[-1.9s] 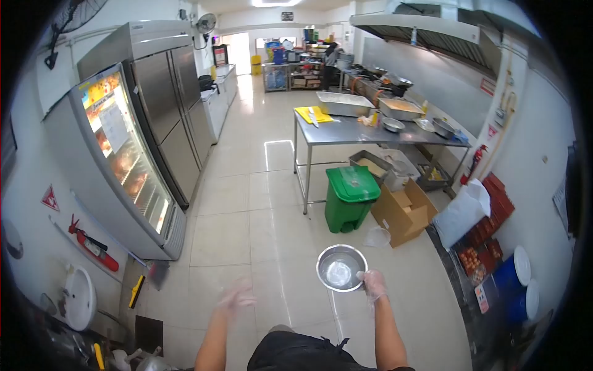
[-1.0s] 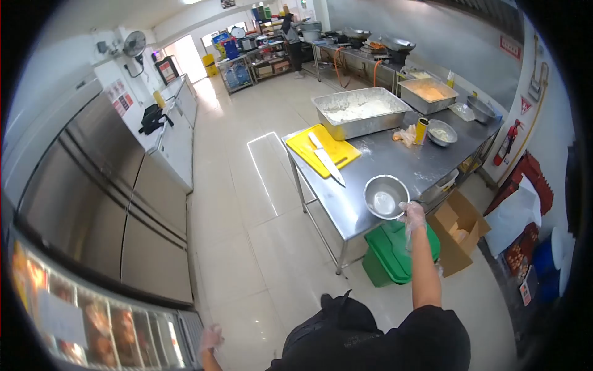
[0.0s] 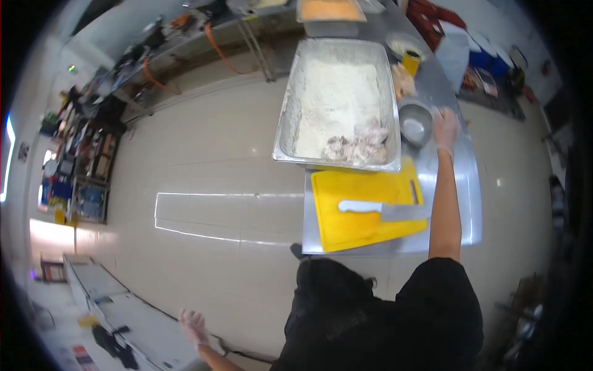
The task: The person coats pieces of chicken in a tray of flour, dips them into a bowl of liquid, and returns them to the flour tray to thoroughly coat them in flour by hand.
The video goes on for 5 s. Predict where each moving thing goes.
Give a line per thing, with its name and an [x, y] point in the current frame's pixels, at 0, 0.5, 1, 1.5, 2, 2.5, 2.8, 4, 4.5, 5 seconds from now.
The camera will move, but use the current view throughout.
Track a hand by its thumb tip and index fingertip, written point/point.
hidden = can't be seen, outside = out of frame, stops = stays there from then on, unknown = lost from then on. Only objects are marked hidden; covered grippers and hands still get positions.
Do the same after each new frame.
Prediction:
left hand: [186, 316]/[182, 310] [176, 208]/[179, 208] [237, 72]/[244, 70] [321, 66]/[335, 65] [332, 86]/[341, 92] [347, 75]/[354, 77] [353, 66]/[359, 68] [359, 58]/[368, 56] [357, 90]/[370, 93] [341, 88]/[354, 89]
right hand: [433, 110]/[438, 110] [352, 143]/[362, 127] [353, 127]/[369, 114] [373, 116]/[387, 106] [362, 117]/[367, 122] [341, 92]/[339, 97] [349, 68]/[350, 74] [368, 67]/[374, 64] [363, 119]/[381, 122] [356, 97]/[366, 107]

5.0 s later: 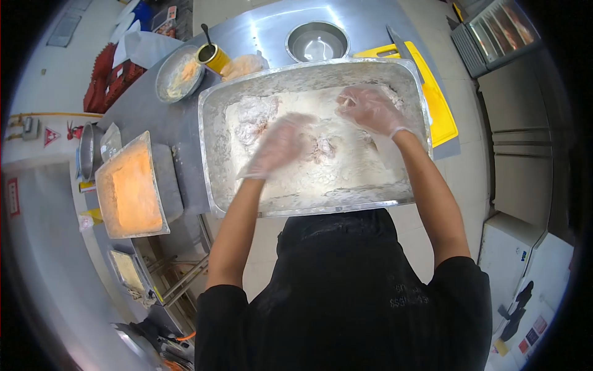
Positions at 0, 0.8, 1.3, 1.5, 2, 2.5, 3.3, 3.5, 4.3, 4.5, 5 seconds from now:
left hand: [308, 139]/[310, 119] [243, 144]/[238, 134] [287, 110]/[288, 94] [358, 121]/[362, 101] [356, 116]/[344, 95] [237, 114]/[220, 106] [293, 142]/[301, 125] [286, 132]/[289, 110] [225, 132]/[209, 113] [237, 133]/[231, 114] [360, 112]/[366, 96]
right hand: [342, 110]/[345, 98] [308, 97]/[310, 88] [385, 106]/[379, 94] [389, 110]/[384, 101] [397, 103]/[392, 98] [314, 141]/[310, 143] [341, 137]/[335, 127] [340, 123]/[335, 111] [248, 111]/[245, 91] [303, 82]/[294, 74] [388, 127]/[383, 113]

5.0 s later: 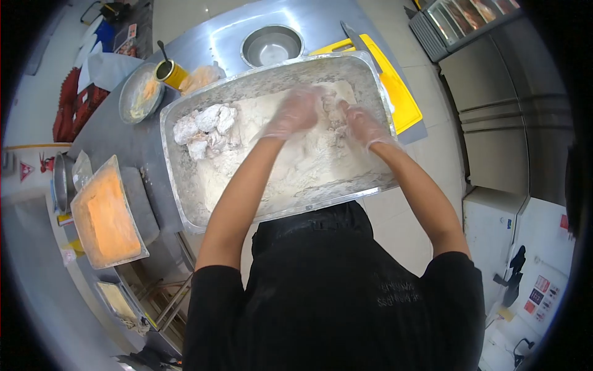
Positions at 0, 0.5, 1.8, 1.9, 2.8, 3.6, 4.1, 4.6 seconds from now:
long flat chicken piece: [335, 115] [336, 89] [260, 99] [258, 97] [272, 46] [271, 52] [271, 49] [267, 48]
left hand: [318, 109]/[323, 93] [314, 106]/[314, 88] [259, 89]/[252, 84] [255, 95]/[251, 88] [276, 172]/[276, 151] [218, 193]/[205, 178] stops
right hand: [349, 120]/[343, 106] [359, 96]/[361, 72] [265, 112]/[262, 96] [272, 110]/[270, 95] [282, 27]/[272, 15] [284, 51]/[281, 45] [275, 50]/[275, 48] [257, 50]/[255, 45]

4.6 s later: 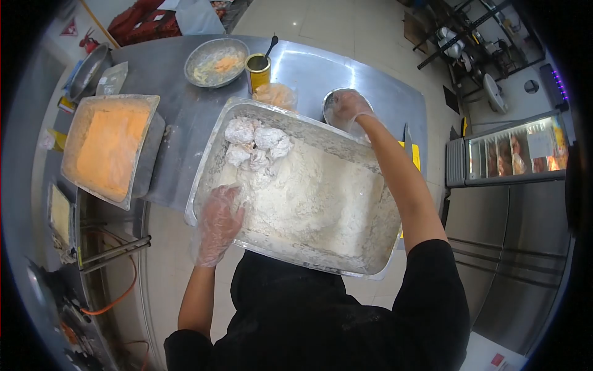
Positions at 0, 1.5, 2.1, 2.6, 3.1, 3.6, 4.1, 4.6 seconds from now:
long flat chicken piece: [344, 110] [299, 198] stops
small chicken piece: [269, 138] [269, 138] [269, 138] [319, 124] [345, 109] [349, 120] stops
right hand: [339, 109]/[340, 103] [337, 161]/[341, 160] [273, 149]/[276, 126] [315, 119]/[327, 102] [341, 108]/[344, 99] [348, 127]/[343, 119] [353, 108]/[352, 107] [351, 110]/[351, 111]

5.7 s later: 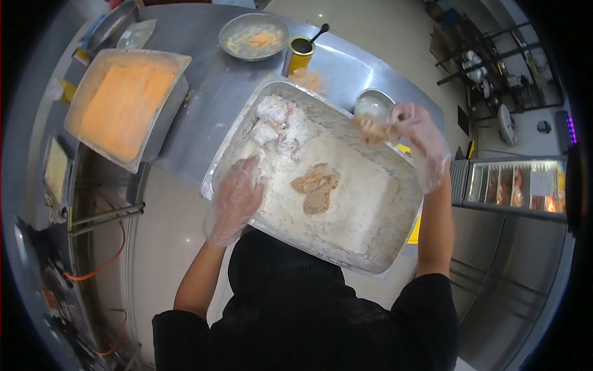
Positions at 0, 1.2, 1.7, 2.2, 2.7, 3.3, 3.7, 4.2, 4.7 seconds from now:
small chicken piece: [370, 128] [290, 180] stops
broad pink chicken piece: [301, 127] [294, 133] [301, 143] [356, 125] [377, 111] [379, 114] [377, 113] [384, 108] [394, 111]
left hand: [259, 180]/[254, 159] [278, 149]/[272, 128] [290, 135]/[294, 120] [265, 179]/[257, 159] [261, 183]/[255, 167] [262, 181]/[254, 162] [260, 181]/[253, 164] [259, 183]/[252, 166] [259, 184]/[253, 169]
right hand: [390, 128]/[386, 124] [311, 129]/[318, 115] [325, 137]/[320, 124] [370, 130]/[369, 121] [387, 106]/[387, 104] [378, 112]/[375, 108] [386, 107]/[385, 104] [396, 105]/[396, 102] [407, 106]/[407, 104]

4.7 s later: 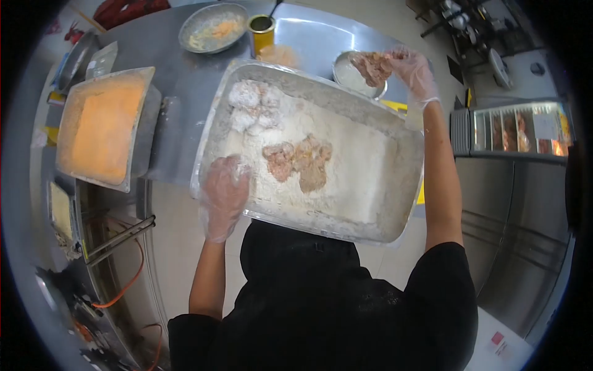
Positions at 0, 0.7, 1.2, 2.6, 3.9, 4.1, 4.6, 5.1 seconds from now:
broad pink chicken piece: [372, 67] [343, 173] hidden [342, 173] stops
chicken piece: [269, 118] [269, 118] [268, 107] [356, 81] [293, 173] stops
small rounded chicken piece: [242, 120] [242, 120] [242, 120] [242, 120] hidden hidden [335, 115] [359, 73]
plump chicken piece: [246, 95] [246, 95] [246, 95] [246, 95] [247, 103] [246, 100] [266, 106] [253, 100]
left hand: [244, 173]/[234, 160] [248, 173]/[241, 161] [245, 176]/[240, 161] [245, 172]/[235, 160] [246, 117]/[248, 99] [262, 116]/[256, 86] [274, 130]/[267, 96] [262, 123]/[255, 103]
right hand: [384, 59]/[385, 57] [356, 158]/[358, 152] [264, 111]/[267, 94] [357, 82]/[360, 79] [317, 133]/[318, 122] [303, 140]/[301, 117] [348, 122]/[346, 103] [357, 71]/[359, 66]

